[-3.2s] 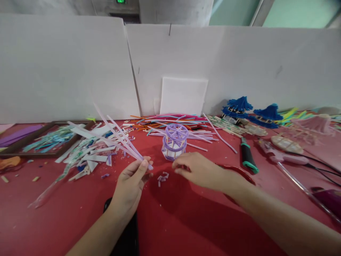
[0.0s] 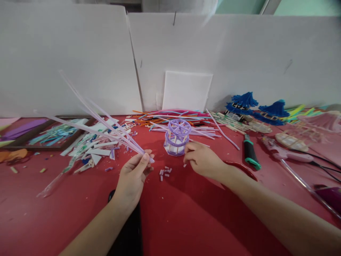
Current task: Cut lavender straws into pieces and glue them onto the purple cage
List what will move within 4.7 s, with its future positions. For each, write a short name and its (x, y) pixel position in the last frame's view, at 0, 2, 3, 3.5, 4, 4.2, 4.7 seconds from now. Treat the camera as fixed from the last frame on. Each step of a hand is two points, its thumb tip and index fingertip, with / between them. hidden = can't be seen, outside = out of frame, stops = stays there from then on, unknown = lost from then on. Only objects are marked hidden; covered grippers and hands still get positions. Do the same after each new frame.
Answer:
bunch of long lavender straws: (113, 133) (161, 122) stops
round purple cage: (177, 138) (160, 128) (164, 161) (169, 163) stops
pink hot glue gun: (277, 151) (299, 127) (260, 140) (245, 191) (241, 194) stops
left hand: (151, 154)/(149, 152) (173, 142)/(159, 129) (180, 187)/(166, 159) (181, 188)/(159, 159) (179, 189)/(159, 159) (180, 188)/(160, 159) (181, 185)/(161, 159)
right hand: (192, 158)/(184, 165) (294, 135)/(289, 135) (240, 162)/(236, 160) (230, 192)/(221, 183) (233, 201)/(226, 192) (235, 201)/(229, 195) (238, 198)/(234, 200)

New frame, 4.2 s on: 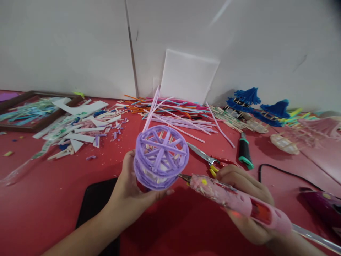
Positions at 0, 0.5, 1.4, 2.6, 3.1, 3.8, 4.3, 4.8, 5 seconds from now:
round purple cage: (161, 158) (161, 158) (159, 157) (126, 140) (138, 147) (150, 152) stops
pink hot glue gun: (238, 202) (238, 201) (238, 201) (207, 159) (224, 147) stops
short lavender straw piece: (171, 166) (171, 166) (171, 166) (171, 166) (171, 164) (172, 159) (170, 160) stops
left hand: (167, 187)/(149, 153) (169, 184)/(149, 153) (169, 181)/(149, 152) (149, 156)/(125, 142) (156, 166)/(134, 147) (161, 172)/(139, 154) (163, 172)/(142, 152) (165, 178)/(143, 147) (166, 178)/(143, 147)
right hand: (225, 204)/(220, 199) (230, 202)/(225, 204) (229, 200)/(223, 200) (212, 153)/(199, 147) (174, 166)/(173, 167) (178, 162)/(179, 167) (177, 163)/(176, 165) (177, 169)/(168, 164) (180, 167)/(167, 166)

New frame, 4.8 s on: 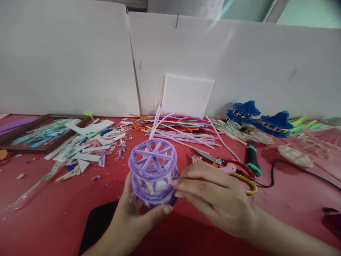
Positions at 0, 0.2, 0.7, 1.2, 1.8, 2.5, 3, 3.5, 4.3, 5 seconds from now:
round purple cage: (154, 173) (155, 174) (154, 174) (154, 175) (157, 176) (155, 178) (153, 174) (153, 177) (155, 172) (145, 168)
pink hot glue gun: (226, 168) (226, 168) (226, 168) (226, 168) (226, 168) (226, 168) (226, 168) (226, 168) (226, 168) (208, 171)
short lavender straw piece: (173, 183) (173, 186) (175, 188) (177, 190) (180, 193) hidden hidden hidden (176, 189) (166, 195)
left hand: (171, 201)/(148, 166) (171, 201)/(148, 166) (171, 202)/(146, 170) (171, 202)/(145, 169) (171, 202)/(146, 170) (169, 200)/(142, 171) (169, 200)/(140, 169) (164, 201)/(139, 171) (170, 199)/(145, 169) (150, 189)/(148, 192)
right hand: (183, 192)/(173, 187) (185, 189)/(172, 189) (186, 192)/(180, 192) (184, 191)/(183, 197) (185, 195)/(186, 200) (172, 197)/(178, 200) (173, 193)/(177, 201) (173, 197)/(182, 199) (172, 185)/(182, 199) (232, 177)/(214, 164)

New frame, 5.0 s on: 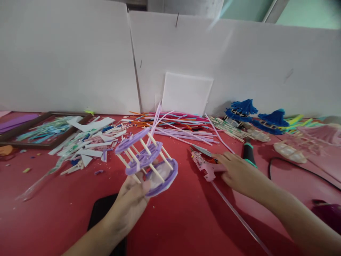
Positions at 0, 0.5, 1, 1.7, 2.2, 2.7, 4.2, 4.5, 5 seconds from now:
round purple cage: (147, 161) (153, 167) (158, 169) (160, 171) (160, 172) (159, 170) (129, 155) (130, 155) (149, 162)
pink hot glue gun: (206, 166) (229, 150) (232, 167) (240, 213) (240, 213) (239, 211) (205, 167) stops
short lavender straw piece: (165, 186) (158, 191) (160, 198) (161, 201) (160, 201) (159, 200) hidden hidden (155, 181)
left hand: (151, 178)/(149, 182) (169, 188)/(152, 170) (172, 194)/(149, 162) (173, 198)/(151, 164) (175, 198)/(152, 167) (174, 195)/(150, 164) (145, 167)/(136, 160) (147, 168)/(137, 155) (163, 179)/(143, 160)
right hand: (228, 171)/(211, 159) (222, 164)/(225, 169) unknown

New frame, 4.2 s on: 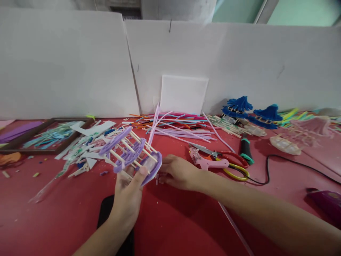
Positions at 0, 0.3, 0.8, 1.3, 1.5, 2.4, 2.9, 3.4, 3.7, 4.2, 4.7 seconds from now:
round purple cage: (132, 155) (132, 155) (150, 160) (157, 162) (158, 162) (152, 161) (156, 162) (161, 164) (161, 165) stops
short lavender straw piece: hidden hidden (157, 177) (169, 182) (170, 183) (165, 181) (168, 184) (171, 188) (172, 189) stops
left hand: (147, 165)/(139, 159) (149, 166)/(139, 155) (165, 176)/(145, 159) (165, 185)/(146, 160) (166, 185)/(146, 160) (162, 180)/(144, 161) (165, 184)/(147, 163) (168, 185)/(151, 163) (168, 186)/(151, 162) stops
right hand: (162, 179)/(157, 179) (167, 190)/(155, 193) (182, 187)/(180, 186) (184, 185)/(183, 190) (191, 183)/(182, 188) (185, 175)/(184, 172) (186, 168)/(185, 167) (183, 171)/(191, 167) (183, 172)/(190, 167) stops

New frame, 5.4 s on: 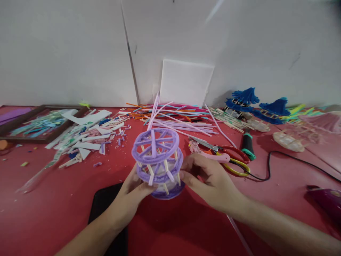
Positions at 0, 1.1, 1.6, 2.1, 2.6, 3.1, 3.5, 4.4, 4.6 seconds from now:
round purple cage: (159, 162) (152, 155) (156, 158) (157, 158) (158, 157) (156, 156) (149, 152) (145, 150) (145, 150)
pink hot glue gun: hidden hidden (233, 187) (232, 190) (230, 196) (230, 197) (215, 168) (205, 163) (205, 163)
short lavender straw piece: (151, 180) (142, 176) (144, 179) (145, 181) (145, 181) (143, 179) (138, 172) (133, 164) (133, 164)
short lavender straw piece: (170, 176) (160, 176) (163, 181) (164, 183) (164, 183) (163, 181) (157, 171) (149, 162) (149, 162)
left hand: (158, 179)/(157, 160) (166, 176)/(153, 151) (164, 182)/(149, 151) (163, 183)/(150, 151) (166, 180)/(150, 152) (166, 176)/(150, 152) (161, 172)/(147, 152) (157, 166)/(143, 145) (156, 166)/(144, 148)

